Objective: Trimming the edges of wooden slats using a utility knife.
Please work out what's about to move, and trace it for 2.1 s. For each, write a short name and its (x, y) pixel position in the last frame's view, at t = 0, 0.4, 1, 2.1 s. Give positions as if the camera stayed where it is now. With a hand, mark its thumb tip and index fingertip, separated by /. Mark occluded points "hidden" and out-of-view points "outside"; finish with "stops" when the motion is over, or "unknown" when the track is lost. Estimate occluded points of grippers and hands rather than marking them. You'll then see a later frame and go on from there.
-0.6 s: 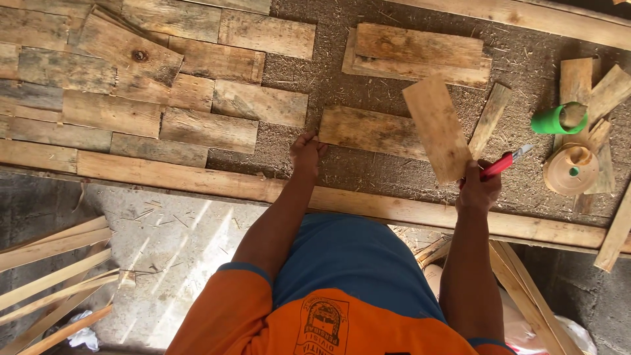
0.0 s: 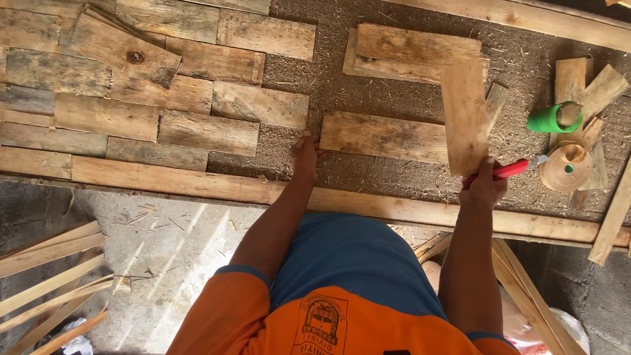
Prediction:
red utility knife: (511, 170) (523, 189) (503, 194) (437, 136)
light wooden slat: (465, 117) (498, 127) (503, 137) (418, 107)
dark-stained wooden slat: (385, 137) (385, 137) (388, 144) (387, 104)
left hand: (309, 132)/(318, 137) (309, 130)/(319, 137) (324, 151)/(323, 149) (358, 136)/(360, 131)
right hand: (492, 157)/(490, 159) (513, 174)/(506, 174) (498, 183)/(492, 181) (421, 151)/(421, 148)

